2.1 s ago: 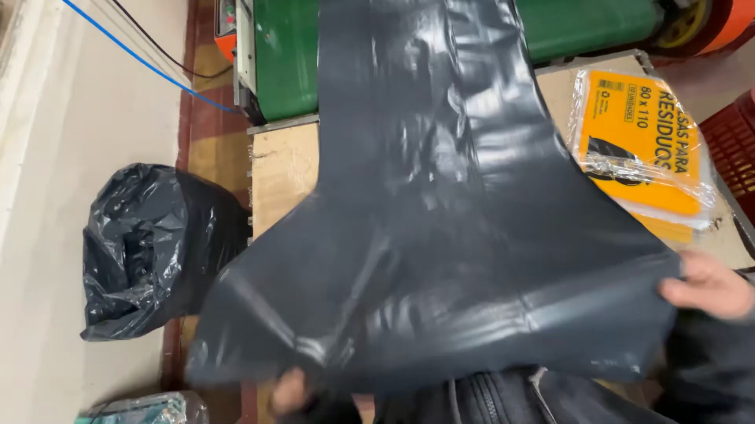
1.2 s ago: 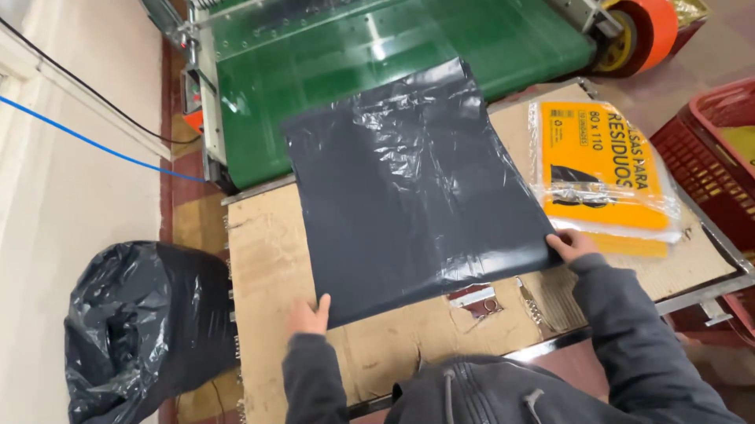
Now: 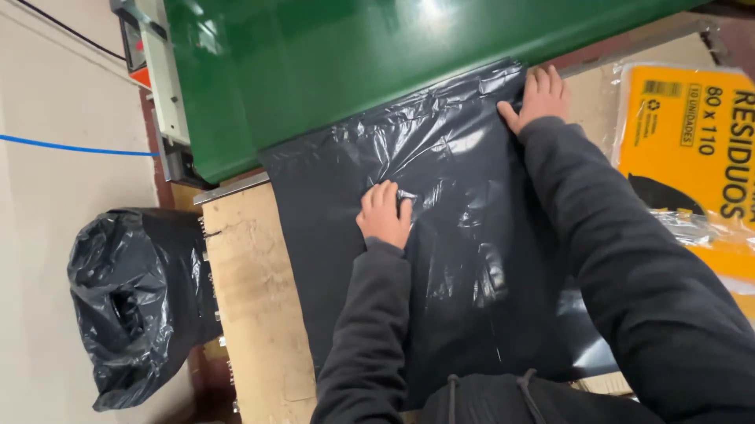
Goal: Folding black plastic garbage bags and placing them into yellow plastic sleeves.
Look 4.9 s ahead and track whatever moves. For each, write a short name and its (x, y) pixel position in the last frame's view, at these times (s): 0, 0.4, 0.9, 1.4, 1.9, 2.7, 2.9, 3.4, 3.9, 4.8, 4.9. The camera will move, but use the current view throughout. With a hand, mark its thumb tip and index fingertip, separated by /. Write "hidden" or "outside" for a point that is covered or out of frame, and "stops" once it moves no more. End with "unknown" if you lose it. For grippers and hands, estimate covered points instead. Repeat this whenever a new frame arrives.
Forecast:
black plastic garbage bag: (431, 236) (442, 234) (447, 279) (445, 272) (459, 297) (470, 327) (482, 260) (507, 307) (584, 373) (617, 343) (615, 347)
yellow printed plastic sleeve: (690, 165) (690, 165) (690, 165) (690, 165) (690, 165) (690, 165) (690, 165) (690, 165) (714, 181) (723, 273) (707, 323)
left hand: (408, 201)/(394, 185) (308, 174)/(335, 172) (291, 225)/(275, 211) (294, 279)/(295, 272) (439, 305)/(429, 277) (440, 322)/(440, 337) (407, 261)/(407, 282) (469, 253)/(454, 244) (654, 279)/(664, 276) (688, 316)/(687, 310) (655, 379)/(658, 366)
right hand: (498, 106)/(531, 70) (520, 106)/(525, 85) (576, 172)/(556, 165) (590, 212)/(594, 208) (456, 305)/(460, 273) (472, 387)/(461, 367) (513, 309)/(498, 311) (559, 326)/(608, 291) (624, 384)/(621, 362) (674, 381)/(661, 371) (677, 368)/(666, 352)

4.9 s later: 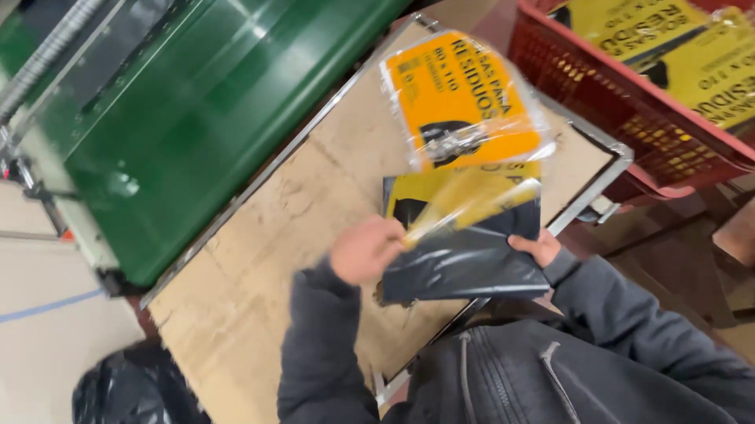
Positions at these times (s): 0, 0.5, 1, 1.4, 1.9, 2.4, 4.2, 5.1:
black plastic garbage bag: (466, 253) (362, 221) (374, 187) (478, 126) (452, 281) (387, 289) hidden hidden
yellow printed plastic sleeve: (466, 198) (345, 225) (329, 208) (330, 201) (319, 207) (310, 211) (610, 57) hidden
black plastic garbage bag: hidden hidden hidden hidden hidden hidden (241, 201) (266, 229)
left hand: (404, 249)/(403, 241) (337, 305)/(335, 294) (326, 275)/(322, 265) (346, 261)/(346, 259) (356, 250)/(349, 251) (319, 296)/(313, 286) (314, 344)/(313, 335) (351, 356)/(355, 350)
right hand: (507, 241)/(499, 235) (393, 199)/(387, 195) (391, 187)/(387, 184) (503, 154)/(506, 137) (499, 276)/(494, 269) (445, 284)/(444, 290) (613, 68)/(619, 55) (377, 186)/(387, 164)

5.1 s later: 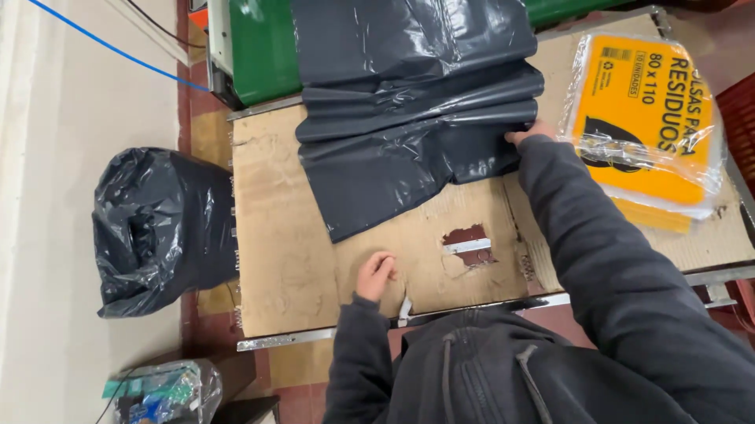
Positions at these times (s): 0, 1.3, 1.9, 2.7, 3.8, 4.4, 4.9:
black plastic garbage bag: (419, 100) (353, 176) (397, 88) (384, 109) (405, 121) (414, 156) (383, 149)
left hand: (389, 260)/(394, 258) (229, 314)/(245, 305) (307, 196)/(293, 201) (355, 190)/(337, 174) (288, 121)/(330, 129) (325, 150)/(322, 137) (319, 245)/(323, 230)
right hand: (505, 139)/(525, 126) (725, 224)/(713, 210) (534, 169)/(543, 161) (498, 186)/(503, 170) (517, 103)/(526, 91) (505, 118)/(495, 103) (543, 205)/(536, 192)

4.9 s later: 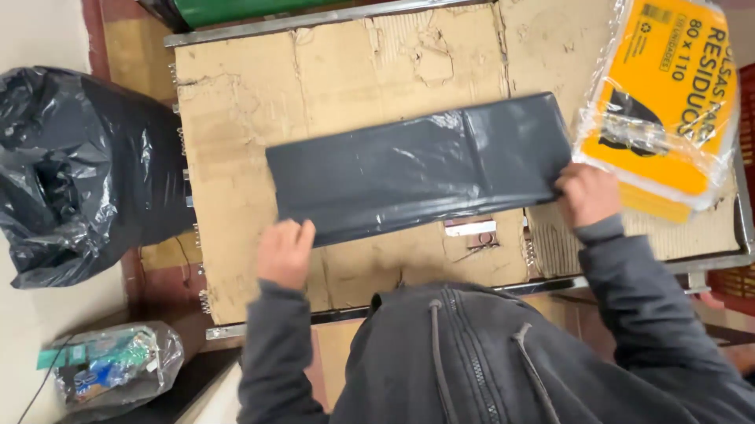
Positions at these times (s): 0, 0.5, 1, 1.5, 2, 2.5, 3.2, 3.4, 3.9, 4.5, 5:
black plastic garbage bag: (415, 168) (414, 171) (438, 155) (426, 189) (445, 163) (553, 222) (548, 243) (549, 241) (540, 209) (634, 123) (509, 240)
yellow printed plastic sleeve: (661, 100) (661, 100) (661, 100) (661, 100) (661, 100) (661, 100) (662, 77) (692, 87) (611, 206) (436, 92) (395, 106)
left hand: (303, 241)/(307, 224) (419, 174)/(414, 140) (346, 245)/(335, 200) (384, 194)/(386, 208) (393, 166)/(377, 163) (551, 198)/(552, 176) (630, 119)/(626, 118) (666, 113)/(660, 110) (579, 300)/(597, 262) (431, 187)/(431, 185) (429, 189)/(425, 180)
right hand: (562, 195)/(559, 182) (403, 167)/(416, 130) (437, 213)/(437, 169) (435, 233)/(440, 240) (478, 228)/(477, 225) (570, 210)/(615, 153) (591, 258)/(589, 243) (592, 260)/(585, 249) (619, 203)/(618, 183) (651, 155)/(666, 137) (565, 247)/(558, 235)

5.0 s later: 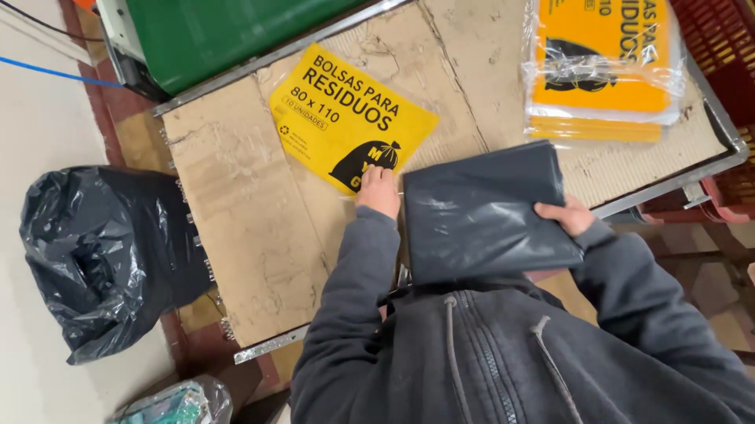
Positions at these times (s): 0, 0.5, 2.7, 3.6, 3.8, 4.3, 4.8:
black plastic garbage bag: (486, 214) (396, 209) hidden hidden hidden hidden hidden
yellow printed plastic sleeve: (352, 121) (327, 117) outside hidden hidden hidden hidden
black plastic garbage bag: hidden hidden (327, 22) (350, 78) (357, 107) (395, 193) (324, 259)
left hand: (394, 183)/(390, 176) (333, 212)/(321, 195) (349, 215)/(349, 207) (341, 228)/(353, 222) (322, 220)/(374, 213) (264, 275)/(290, 268) (131, 382)/(126, 338)
right hand: (537, 206)/(530, 198) (462, 211)/(459, 217) outside (457, 88)/(459, 90) (476, 131)/(475, 133) (552, 231)/(544, 230) (650, 154)/(640, 156)

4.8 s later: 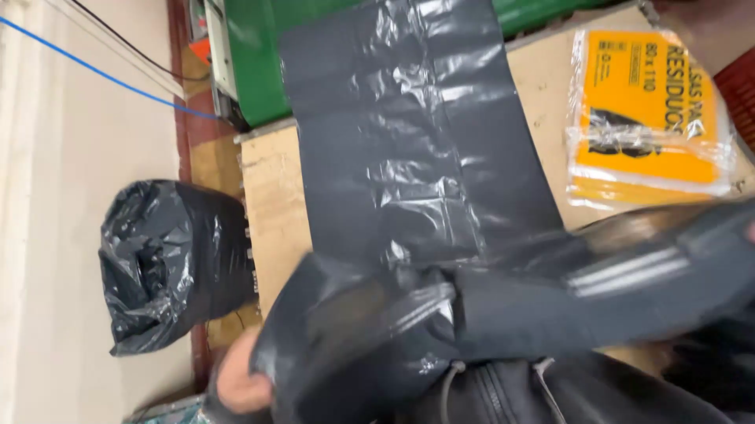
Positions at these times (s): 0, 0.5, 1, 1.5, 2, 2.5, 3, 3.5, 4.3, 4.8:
black plastic garbage bag: (425, 218) (399, 111) (410, 142) (411, 159) (410, 154) (417, 166) (426, 194) (413, 173) (424, 210) (442, 199)
left hand: (247, 300)/(250, 264) (306, 193)/(284, 188) (311, 258)/(305, 262) (411, 189)/(392, 162) (393, 167)/(387, 157) (283, 143)/(322, 145) (294, 187)/(274, 175) (287, 164)/(290, 151) (420, 221)/(404, 190) (361, 278)/(359, 278)
right hand: (709, 199)/(698, 202) (521, 148)/(544, 132) (552, 201)/(562, 204) (476, 162)/(477, 133) (464, 78)/(484, 63) (483, 86)/(486, 72) (522, 110)/(505, 100) (512, 90)/(506, 83) (427, 204)/(432, 174) (429, 266)/(417, 229)

